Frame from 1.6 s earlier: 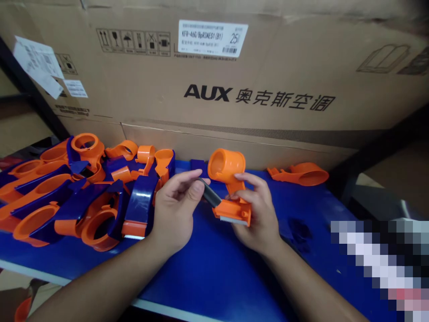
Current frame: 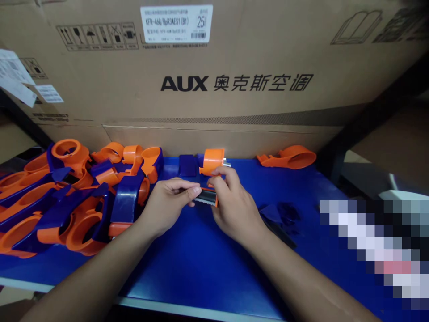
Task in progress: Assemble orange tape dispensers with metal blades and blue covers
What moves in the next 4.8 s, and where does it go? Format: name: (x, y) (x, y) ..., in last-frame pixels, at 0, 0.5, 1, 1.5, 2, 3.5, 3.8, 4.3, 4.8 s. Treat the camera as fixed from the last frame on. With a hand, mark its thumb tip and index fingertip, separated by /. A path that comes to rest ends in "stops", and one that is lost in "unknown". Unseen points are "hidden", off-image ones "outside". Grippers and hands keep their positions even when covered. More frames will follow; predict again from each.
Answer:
orange tape dispenser body: (212, 174) (211, 174) (201, 168) (238, 148) (275, 131) (209, 166) (209, 167) (208, 172) (208, 171)
black roller: (206, 195) (200, 198) (207, 198) (231, 176) (260, 161) (216, 187) (215, 189) stops
small blue side cap: hidden hidden hidden hidden hidden (201, 182) (201, 188) stops
left hand: (202, 185)/(203, 185) (209, 194)/(211, 187) (206, 192)/(211, 191) (221, 190)/(217, 185) unknown
right hand: (216, 194)/(209, 184) (213, 195)/(205, 179) (206, 189)/(198, 171) (239, 159)/(237, 153) (273, 142)/(274, 136) (218, 169)/(213, 163) (217, 171)/(213, 164) (212, 175)/(210, 170) (213, 174)/(212, 169)

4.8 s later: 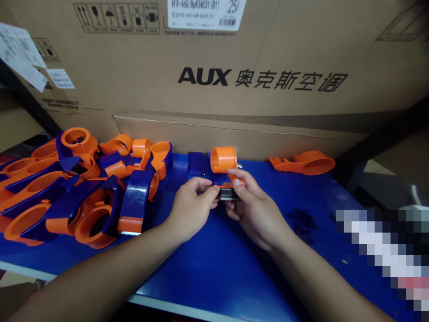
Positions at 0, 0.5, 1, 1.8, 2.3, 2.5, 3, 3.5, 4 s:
orange tape dispenser body: (225, 172) (232, 168) (230, 169) (227, 169) (221, 171) (221, 170) (223, 171) (223, 163) (264, 155)
small blue side cap: (216, 191) (222, 182) (222, 184) (220, 187) (221, 195) (223, 193) (220, 192) (220, 192) (275, 176)
left hand: (218, 183)/(215, 182) (221, 188)/(218, 170) (223, 192)/(224, 172) (224, 198)/(226, 176) (223, 198)/(230, 186) (228, 200)/(231, 183) (229, 201)/(229, 184) (236, 201)/(233, 173) (188, 178)/(178, 170)
right hand: (231, 176)/(228, 171) (239, 173)/(236, 168) (237, 174)/(234, 170) (236, 175)/(233, 169) (228, 185)/(226, 178) (230, 183)/(227, 172) (234, 181)/(229, 173) (229, 207)/(222, 173) (241, 171)/(252, 174)

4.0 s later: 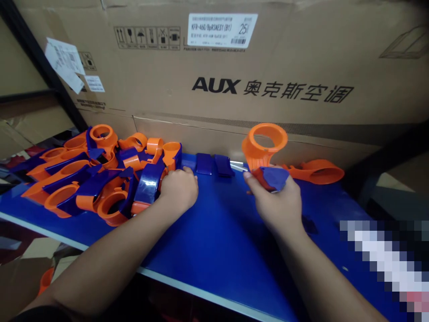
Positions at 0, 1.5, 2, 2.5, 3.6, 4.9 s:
orange tape dispenser body: (265, 157) hidden (252, 163) (244, 168) (235, 192) (237, 190)
curved blue cover: (188, 167) (203, 149) (237, 199) (232, 220) (211, 183) (214, 187)
left hand: (195, 175)/(186, 168) (199, 158)/(193, 138) (222, 204)/(211, 206) (222, 213)/(228, 206) (207, 188)/(220, 172) (219, 201)/(224, 184)

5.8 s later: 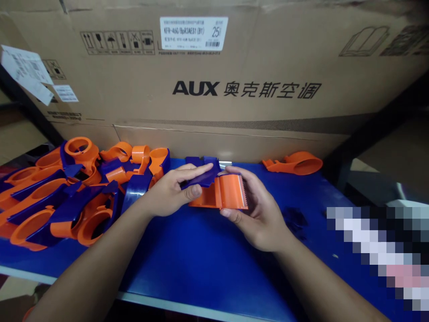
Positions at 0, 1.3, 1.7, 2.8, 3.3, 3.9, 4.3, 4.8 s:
orange tape dispenser body: (220, 192) (216, 227) (222, 234) (224, 203) (229, 199) (230, 199) (230, 199) (232, 206)
curved blue cover: (201, 176) (199, 174) (199, 193) (204, 180) (207, 187) (208, 191) (212, 196) (215, 196)
left hand: (205, 187)/(213, 163) (205, 188)/(193, 146) (207, 206)/(206, 186) (208, 187)/(220, 167) (212, 201)/(222, 166) (215, 207)/(222, 167) (220, 214)/(225, 173) (220, 216)/(232, 180)
right hand: (218, 210)/(227, 168) (230, 223)/(217, 191) (237, 230)/(214, 194) (232, 208)/(228, 172) (233, 208)/(235, 172) (232, 207)/(233, 171) (229, 206)/(233, 173) (237, 203)/(236, 175)

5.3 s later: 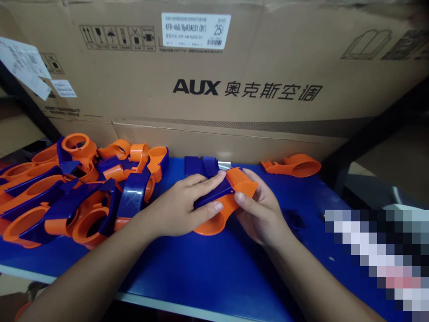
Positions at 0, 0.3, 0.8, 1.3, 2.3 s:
orange tape dispenser body: (227, 202) (229, 198) (208, 189) (97, 142) (95, 152)
curved blue cover: (213, 191) (218, 185) (197, 170) (98, 129) hidden
left hand: (218, 207)/(225, 174) (217, 200)/(222, 170) (199, 184)/(200, 157) (105, 136)/(102, 129) (143, 150)/(137, 143)
right hand: (232, 189)/(234, 173) (239, 176)/(242, 164) (239, 173)/(235, 163) (220, 183)/(219, 172) (211, 193)/(211, 181)

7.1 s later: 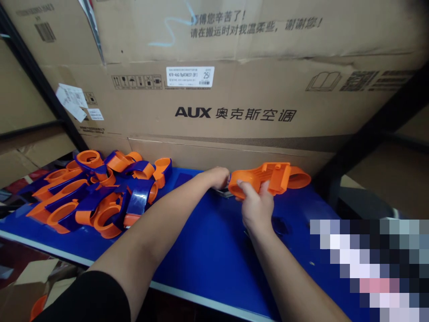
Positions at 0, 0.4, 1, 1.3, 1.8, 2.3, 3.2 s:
orange tape dispenser body: (259, 181) (226, 187) (209, 208) (206, 208) (205, 212) (206, 210) (202, 208)
metal blade: hidden (203, 161) (201, 188) (198, 186) (200, 182) (203, 188) (203, 188)
left hand: (233, 183)/(231, 178) (201, 161)/(204, 167) (200, 186)/(199, 196) (199, 183)/(198, 193) (199, 179)/(198, 187) (204, 187)/(205, 178) (204, 183)/(200, 175)
right hand: (242, 180)/(243, 176) (214, 191)/(214, 189) (214, 186)/(219, 180) (207, 193)/(221, 175) (206, 196)/(213, 178) (206, 198)/(211, 177) (202, 201)/(210, 178)

